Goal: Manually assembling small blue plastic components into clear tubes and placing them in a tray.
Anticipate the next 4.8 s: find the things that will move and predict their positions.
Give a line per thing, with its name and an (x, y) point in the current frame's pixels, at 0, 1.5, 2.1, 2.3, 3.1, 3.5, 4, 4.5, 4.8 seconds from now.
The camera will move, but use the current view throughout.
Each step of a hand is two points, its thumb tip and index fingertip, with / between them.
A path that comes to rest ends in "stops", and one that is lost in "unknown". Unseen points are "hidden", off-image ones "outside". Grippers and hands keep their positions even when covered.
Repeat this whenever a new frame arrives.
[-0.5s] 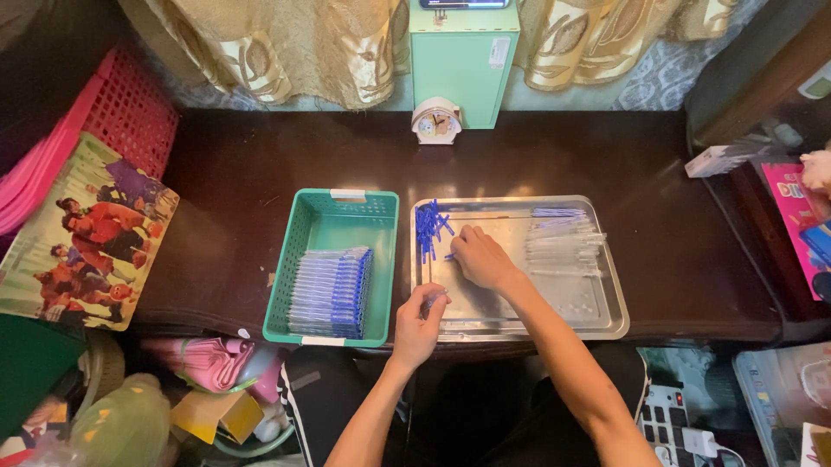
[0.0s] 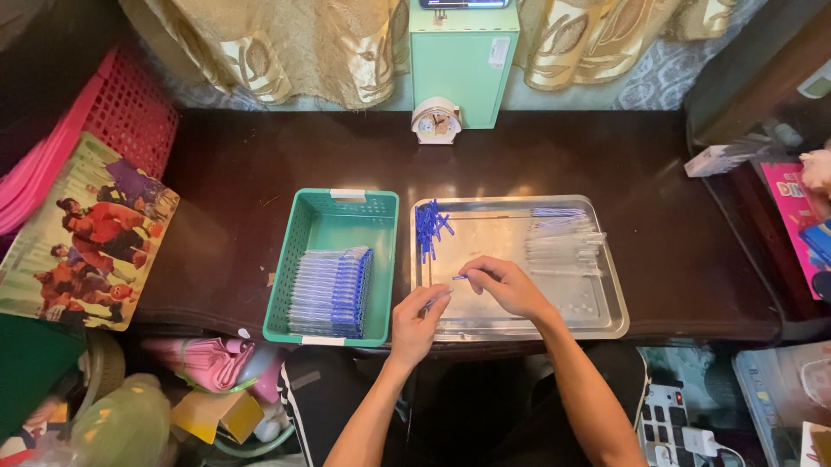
small blue plastic cap: (460, 276) (468, 290) (452, 299) (451, 300) (410, 301) (343, 308) hidden hidden hidden
clear plastic pen tube: (430, 304) (443, 300) (441, 305) (440, 305) (386, 305) (321, 308) hidden hidden hidden
left hand: (449, 296)/(451, 289) (454, 302)/(452, 290) (458, 303)/(455, 288) (458, 304)/(456, 287) (366, 321)/(387, 304) (319, 311)/(324, 306) (324, 310)/(328, 311) stops
right hand: (471, 270)/(462, 275) (478, 280)/(467, 286) (457, 291)/(450, 296) (456, 293)/(450, 297) (464, 302)/(452, 299) stops

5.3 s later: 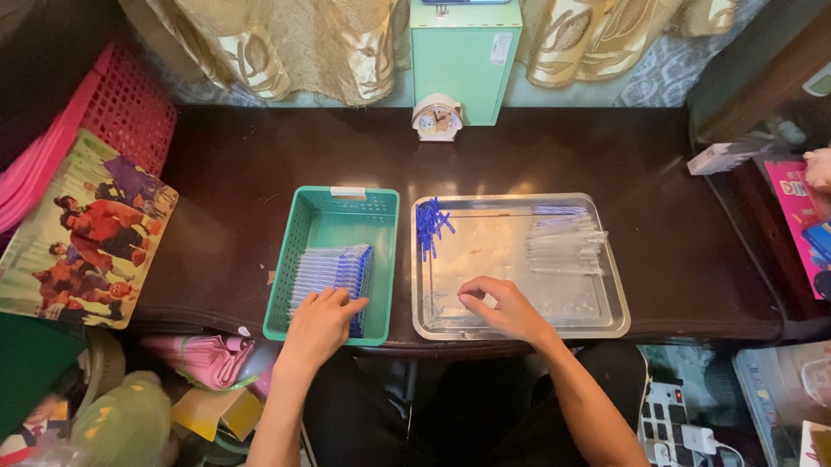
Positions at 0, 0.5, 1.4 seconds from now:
left hand: (347, 310)/(362, 309) (341, 308)/(360, 305) (326, 317)/(332, 313)
right hand: (462, 299)/(455, 295) (463, 298)/(456, 294) (471, 283)/(467, 285)

